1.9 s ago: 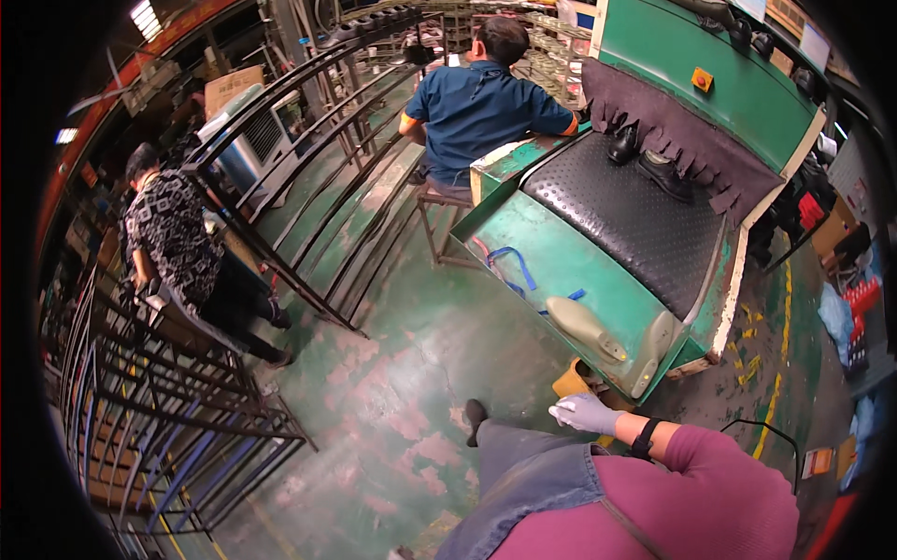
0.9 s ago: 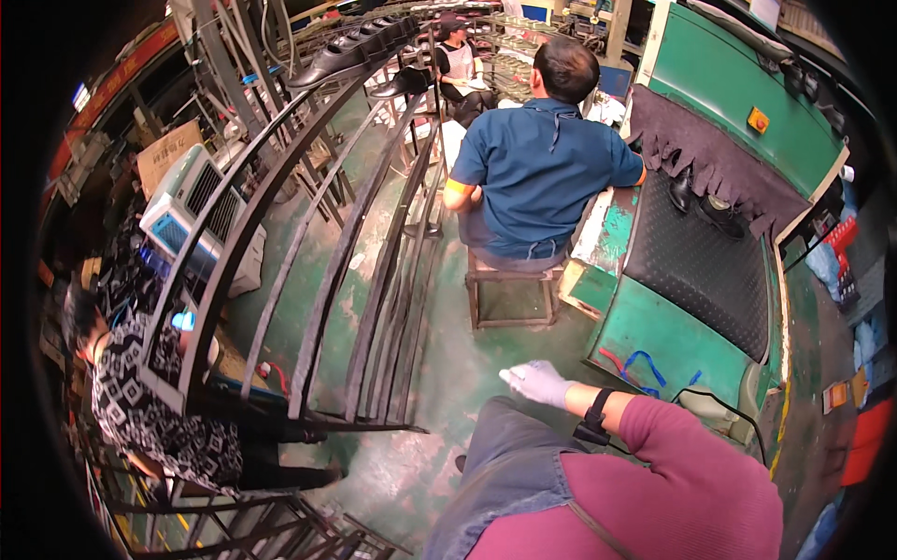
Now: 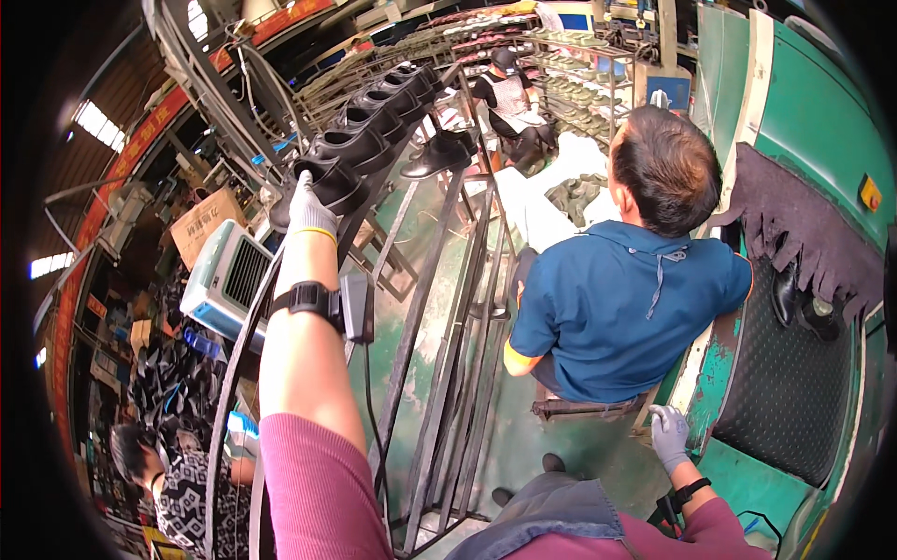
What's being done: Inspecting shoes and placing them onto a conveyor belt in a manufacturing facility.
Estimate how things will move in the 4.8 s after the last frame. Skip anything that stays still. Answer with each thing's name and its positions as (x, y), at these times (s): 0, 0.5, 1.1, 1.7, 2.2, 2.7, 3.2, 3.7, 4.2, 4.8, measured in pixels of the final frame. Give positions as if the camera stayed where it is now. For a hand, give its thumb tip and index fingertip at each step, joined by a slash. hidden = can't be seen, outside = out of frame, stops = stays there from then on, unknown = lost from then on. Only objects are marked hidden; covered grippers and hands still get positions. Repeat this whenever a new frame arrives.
black leather lace-up shoe: (325, 188) (306, 195) (430, 360) (485, 361) (477, 394) (469, 403) (470, 404) (479, 401) (459, 394) (452, 394)
left hand: (306, 170)/(317, 181) (322, 228)/(330, 226) (425, 405)/(437, 384) (431, 406)/(467, 377) (381, 361)/(447, 327) (390, 365)/(438, 342) (387, 370)/(432, 347) (397, 372)/(425, 358) (406, 427)/(425, 397) (433, 420)/(440, 404)
right hand: (657, 416)/(651, 413) (599, 434)/(589, 429) (485, 388)/(466, 363) (533, 374)/(495, 386) (530, 395)/(481, 422) (521, 409)/(475, 428) (511, 417)/(477, 440) (517, 419)/(486, 445) (504, 415)/(487, 406) (492, 428)/(486, 400)

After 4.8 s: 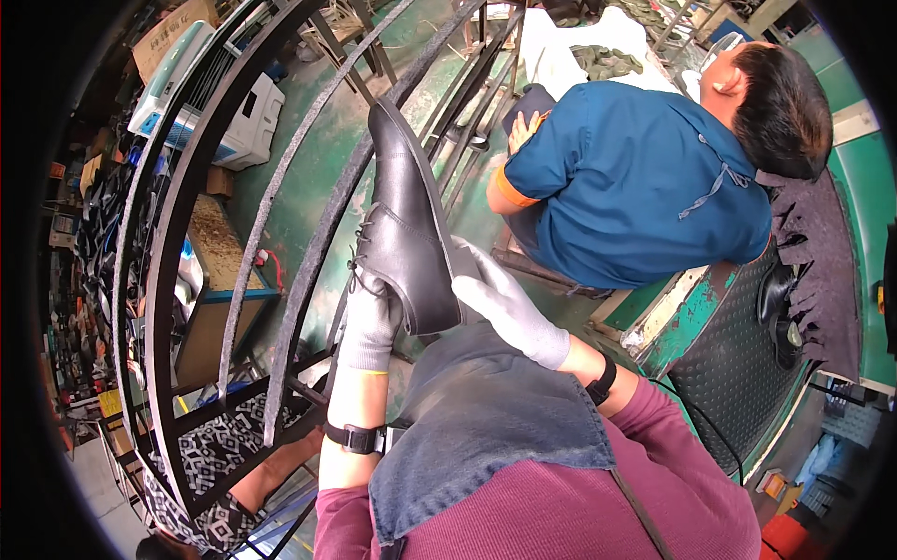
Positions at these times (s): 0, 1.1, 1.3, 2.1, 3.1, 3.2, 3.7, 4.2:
black leather lace-up shoe: (409, 224) (426, 197) (425, 193) (438, 208) (413, 252) (414, 234) (436, 219) (388, 253)
left hand: (376, 254)/(388, 232) (443, 241)/(440, 226) (442, 233)/(435, 220) (343, 217)/(358, 196) (343, 240)/(404, 210) (338, 229)/(386, 200) (390, 233)/(415, 207) (357, 242)/(402, 212)
right hand: (455, 284)/(452, 240) (469, 263)/(467, 227) (469, 255)/(463, 220) (506, 239)/(456, 242) (475, 267)/(454, 288) (489, 301)/(465, 267) (476, 324)/(464, 261) (473, 306)/(451, 268)

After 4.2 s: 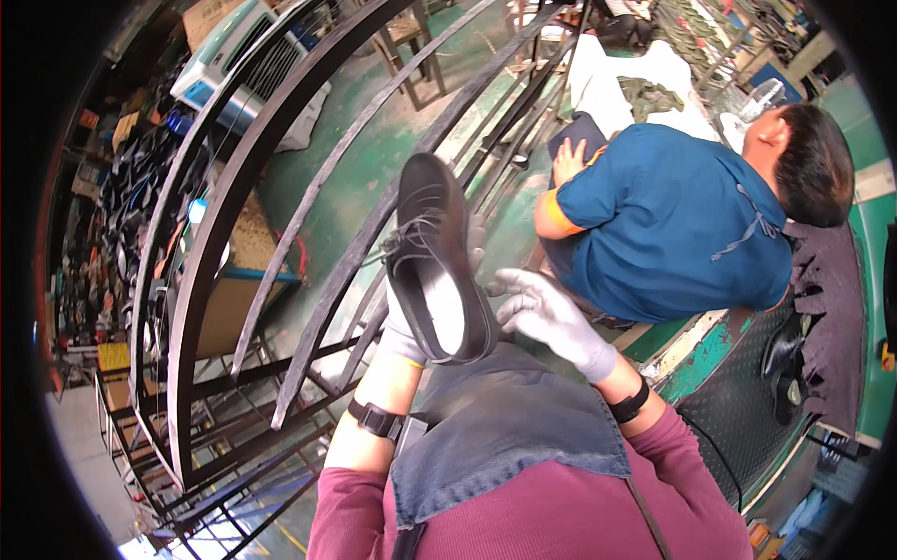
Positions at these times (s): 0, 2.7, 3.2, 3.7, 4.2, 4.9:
black leather lace-up shoe: (436, 259) outside outside stops
left hand: (406, 244)/(452, 221) outside (300, 150)/(282, 99) (288, 157)/(284, 150) (264, 173)/(263, 161) (258, 174)/(255, 167)
right hand: (514, 321)/(494, 282) (541, 288)/(529, 282) (642, 332)/(661, 317) (657, 338)/(687, 323) (656, 346)/(682, 332) (658, 350)/(686, 338)

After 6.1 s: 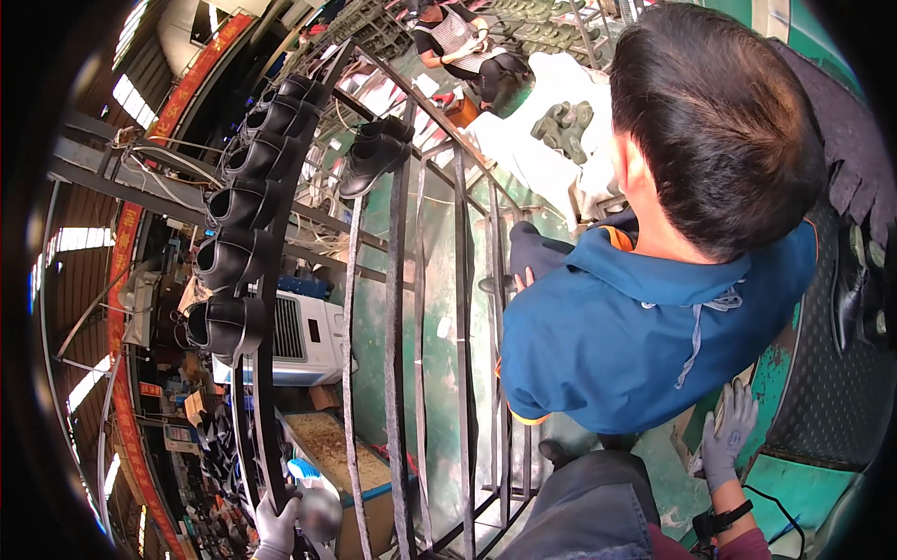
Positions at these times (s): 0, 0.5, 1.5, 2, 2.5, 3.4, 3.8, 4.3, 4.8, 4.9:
left hand: (293, 501)/(294, 494) (296, 502)/(295, 493) (321, 532)/(275, 512) outside outside outside stops
right hand: (712, 419)/(731, 385) (715, 419)/(721, 395) (715, 401)/(725, 375) (707, 399)/(740, 369) (717, 400)/(744, 369) (706, 407)/(739, 379) (702, 405)/(725, 373) (698, 410)/(712, 388) stops

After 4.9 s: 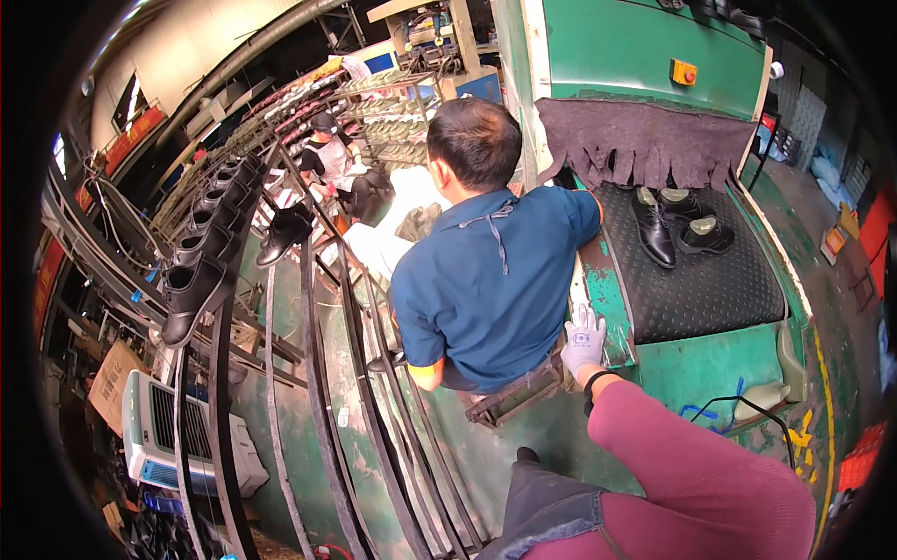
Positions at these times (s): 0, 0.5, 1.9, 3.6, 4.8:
right hand: (567, 344)/(570, 326) (567, 343)/(568, 324) (569, 342)/(570, 322) (541, 223)/(571, 204) (578, 345)/(585, 325)

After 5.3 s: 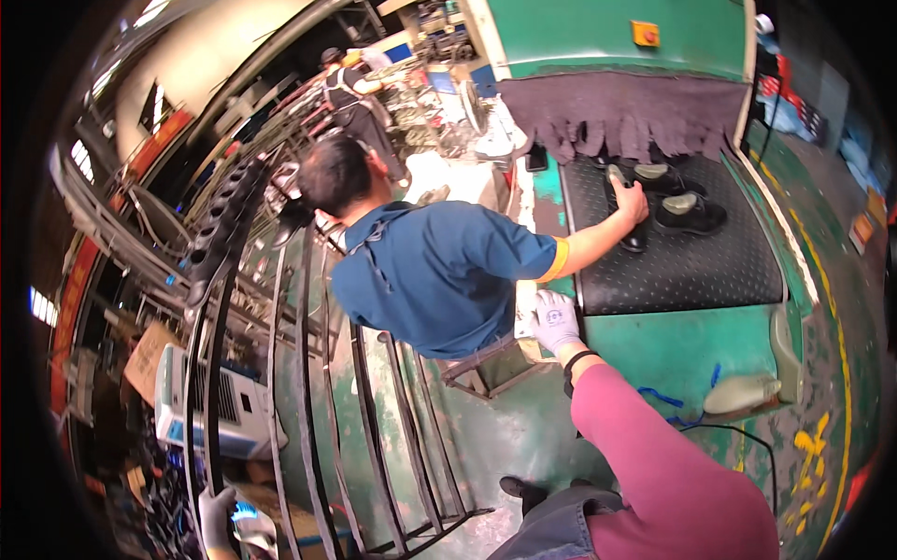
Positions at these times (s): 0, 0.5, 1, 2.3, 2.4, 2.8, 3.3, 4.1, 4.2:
left hand: (230, 494)/(227, 490) (239, 488)/(237, 484) (236, 485)/(235, 487) (236, 486)/(232, 485) (239, 487)/(236, 487) (238, 486)/(235, 487) (241, 479)/(237, 480) stops
right hand: (531, 316)/(536, 302) (539, 313)/(545, 292) (534, 311)/(543, 290) (539, 312)/(543, 292) (540, 312)/(544, 292) stops

